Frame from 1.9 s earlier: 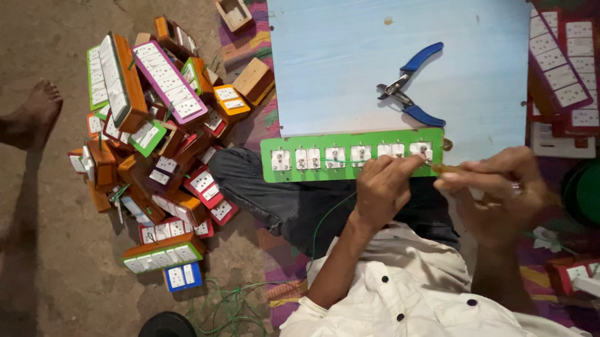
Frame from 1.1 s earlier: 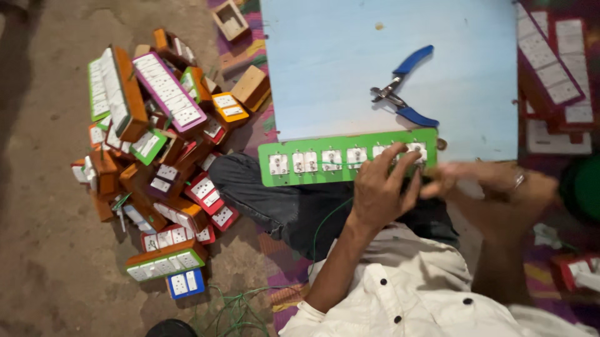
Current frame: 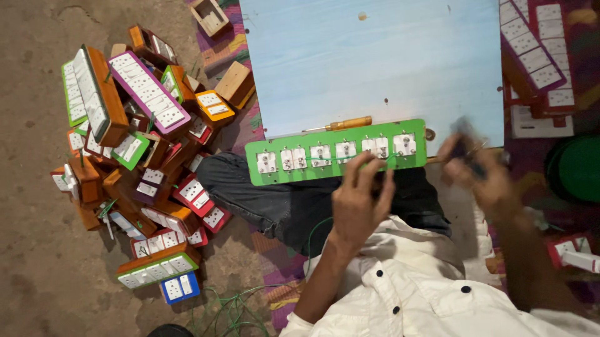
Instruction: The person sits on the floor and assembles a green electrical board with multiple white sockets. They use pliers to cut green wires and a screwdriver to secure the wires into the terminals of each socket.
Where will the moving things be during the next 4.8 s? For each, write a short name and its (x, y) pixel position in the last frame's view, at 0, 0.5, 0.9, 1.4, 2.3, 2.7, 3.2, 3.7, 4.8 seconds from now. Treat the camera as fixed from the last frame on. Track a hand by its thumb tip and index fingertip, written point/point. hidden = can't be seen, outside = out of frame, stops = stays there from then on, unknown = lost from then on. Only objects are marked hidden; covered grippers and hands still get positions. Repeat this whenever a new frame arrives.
blue-handled cutting pliers: (466, 150) (396, 189) (410, 195) (431, 189) (429, 169) (460, 153) (374, 106) stops
yellow-handled screwdriver: (338, 125) (338, 125) (338, 125) (338, 125) (338, 125) (338, 125) (341, 126) (471, 120) (403, 166)
long green wire: (313, 230) (297, 216) (308, 226) (319, 232) stops
left hand: (385, 170)/(378, 161) (377, 172)/(371, 164) (391, 191)/(386, 175) (381, 172)/(370, 181) (407, 167)/(398, 148) (438, 165)/(401, 158) (394, 159)/(376, 166) (387, 158)/(374, 162) (372, 167)/(371, 166)
right hand: (446, 163)/(434, 153) (385, 194)/(385, 184) (401, 199)/(403, 181) (412, 195)/(422, 180) (430, 183)/(427, 147) (438, 176)/(452, 143) (369, 122)/(359, 108) (489, 97)/(485, 85) (392, 167)/(399, 162)

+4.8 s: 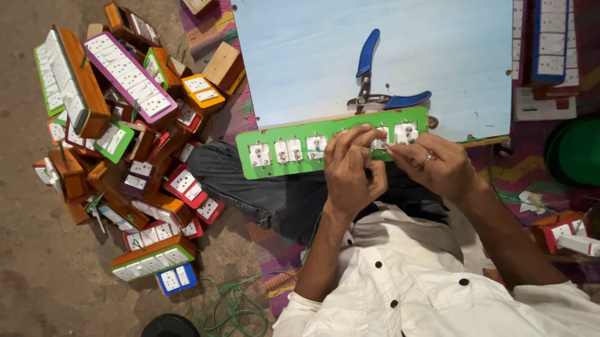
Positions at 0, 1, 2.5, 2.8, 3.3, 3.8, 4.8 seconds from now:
yellow-handled screwdriver: (405, 154) (401, 147) (398, 152) (408, 159) (393, 152) (389, 155) (385, 161)
long green wire: (316, 225) (318, 223) (316, 225) (315, 227) (311, 225) (311, 227) (281, 216)
left hand: (371, 155)/(370, 154) (393, 147)/(373, 156) (388, 151)/(376, 144) (389, 153)/(365, 149) (369, 150)/(356, 152) (369, 152)/(358, 154) (359, 169)/(361, 146)
right hand: (393, 154)/(399, 149) (439, 151)/(428, 148) (406, 162)/(403, 153) (405, 174)/(426, 152) (399, 154)/(411, 140) (408, 158)/(404, 147) (394, 169)/(388, 174)

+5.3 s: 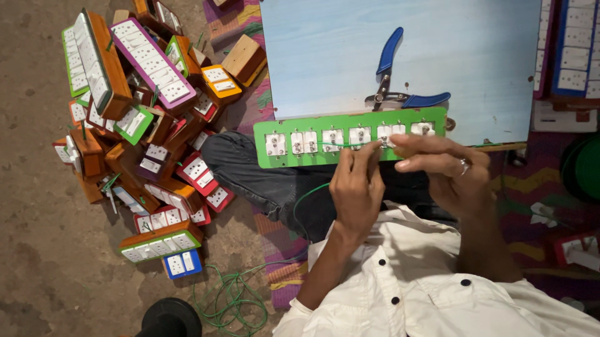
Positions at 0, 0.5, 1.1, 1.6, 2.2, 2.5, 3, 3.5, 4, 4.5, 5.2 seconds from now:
blue-handled cutting pliers: (392, 88) (392, 88) (392, 88) (392, 88) (392, 88) (392, 79) (464, 137) (368, 181) (387, 189) (417, 175) (420, 161)
yellow-handled screwdriver: (401, 153) (403, 159) (407, 161) (406, 154) (388, 79) (336, 109) stops
long green wire: (295, 206) (301, 204) (300, 204) (298, 203) (305, 201) (304, 197) (286, 200) (287, 203) (297, 203) (320, 222) (322, 224)
left hand: (376, 155)/(376, 143) (387, 152)/(371, 145) (386, 152)/(369, 144) (387, 151)/(370, 147) (393, 146)/(379, 138) (389, 148)/(379, 140) (341, 160)/(335, 153) (346, 161)/(339, 157) (371, 193)/(354, 191) (366, 159)/(360, 161) (411, 163)/(384, 151)
right hand: (411, 158)/(405, 160) (399, 166)/(398, 155) (395, 168)/(399, 154) (407, 171)/(398, 159) (396, 98)/(414, 81) (394, 85)/(384, 46) (471, 145)/(435, 158) (358, 187)/(359, 174) (376, 196)/(385, 184) (401, 183)/(421, 158) (417, 180)/(429, 159)

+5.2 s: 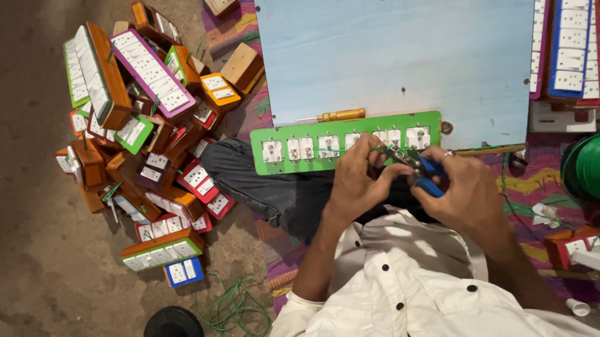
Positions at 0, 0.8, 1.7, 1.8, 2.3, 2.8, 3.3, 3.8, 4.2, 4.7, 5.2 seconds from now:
blue-handled cutting pliers: (415, 166) (395, 48) stops
yellow-handled screwdriver: (330, 117) (335, 115) (405, 151) (405, 152) (412, 161) (453, 151) (418, 170) (413, 162) (449, 143) (400, 162) (401, 161)
green socket board: (346, 143) (358, 143) (378, 143) stops
long green wire: (319, 229) (305, 214) (320, 211) (320, 212) (321, 210) (315, 220) (324, 221) (326, 219) (322, 223) (319, 220) (321, 218)
left hand: (406, 168)/(379, 156) (354, 153)/(336, 166) (385, 151)/(381, 145) (385, 152)/(381, 147) (389, 154)/(384, 147) (387, 154)/(376, 155) (372, 157)/(373, 151) (377, 160)/(373, 155) (389, 158)/(371, 158) (383, 159)/(375, 152) (380, 158)/(378, 150)
right hand: (413, 185)/(424, 164) (370, 115)/(363, 99) (418, 151)/(413, 148) (415, 153)/(407, 150) (392, 175)/(400, 160) (451, 151)/(457, 130) (399, 158)/(403, 151) (391, 160)/(395, 147) (437, 144)/(454, 107) (393, 164)/(398, 158) (405, 163)/(394, 161)

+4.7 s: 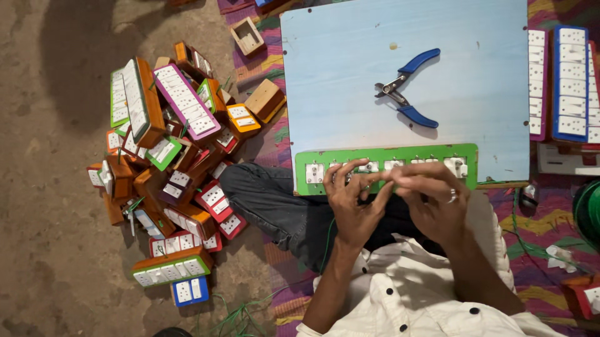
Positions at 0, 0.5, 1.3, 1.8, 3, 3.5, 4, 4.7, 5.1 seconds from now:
yellow-handled screwdriver: (405, 182) (406, 181) (411, 181) (416, 185) (408, 183) (407, 188) (402, 188) (401, 189) (428, 173)
left hand: (391, 181)/(383, 175) (388, 180)/(386, 173) (391, 180)/(387, 177) (386, 184)/(391, 180) (372, 184)/(389, 176) (380, 185)/(391, 174) (376, 187)/(382, 183) (379, 184)/(386, 179) (385, 182)/(364, 193)
right hand: (399, 184)/(403, 178) (410, 183)/(400, 181) (413, 184)/(401, 180) (409, 198)/(401, 193) (399, 203)/(401, 187) (396, 205)/(400, 186) (407, 197)/(394, 182) (410, 191)/(397, 184) (425, 180)/(434, 166)

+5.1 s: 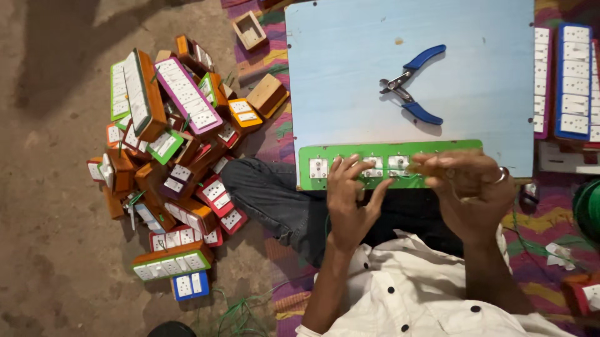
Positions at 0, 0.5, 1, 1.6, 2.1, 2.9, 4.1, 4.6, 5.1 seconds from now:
yellow-handled screwdriver: (433, 170) (392, 175) (389, 180) (386, 178) (385, 179) (387, 184) (384, 191) (392, 192) (397, 199)
long green wire: (326, 229) (324, 228) (324, 227) (308, 232) (309, 224) (321, 232) stops
left hand: (388, 179)/(367, 190) (375, 177)/(358, 181) (373, 175)/(357, 187) (355, 191)/(354, 174) (360, 186)/(362, 176) (366, 184)/(368, 169) (375, 184)/(371, 166) (375, 189)/(372, 167) (378, 190)/(367, 173)
right hand: (429, 178)/(440, 164) (397, 173)/(397, 167) (392, 178)/(385, 177) (389, 178)/(385, 179) (389, 179)/(384, 181) (384, 191)/(386, 185) (370, 207)/(373, 190) (381, 195)/(376, 190) (379, 200)/(379, 185)

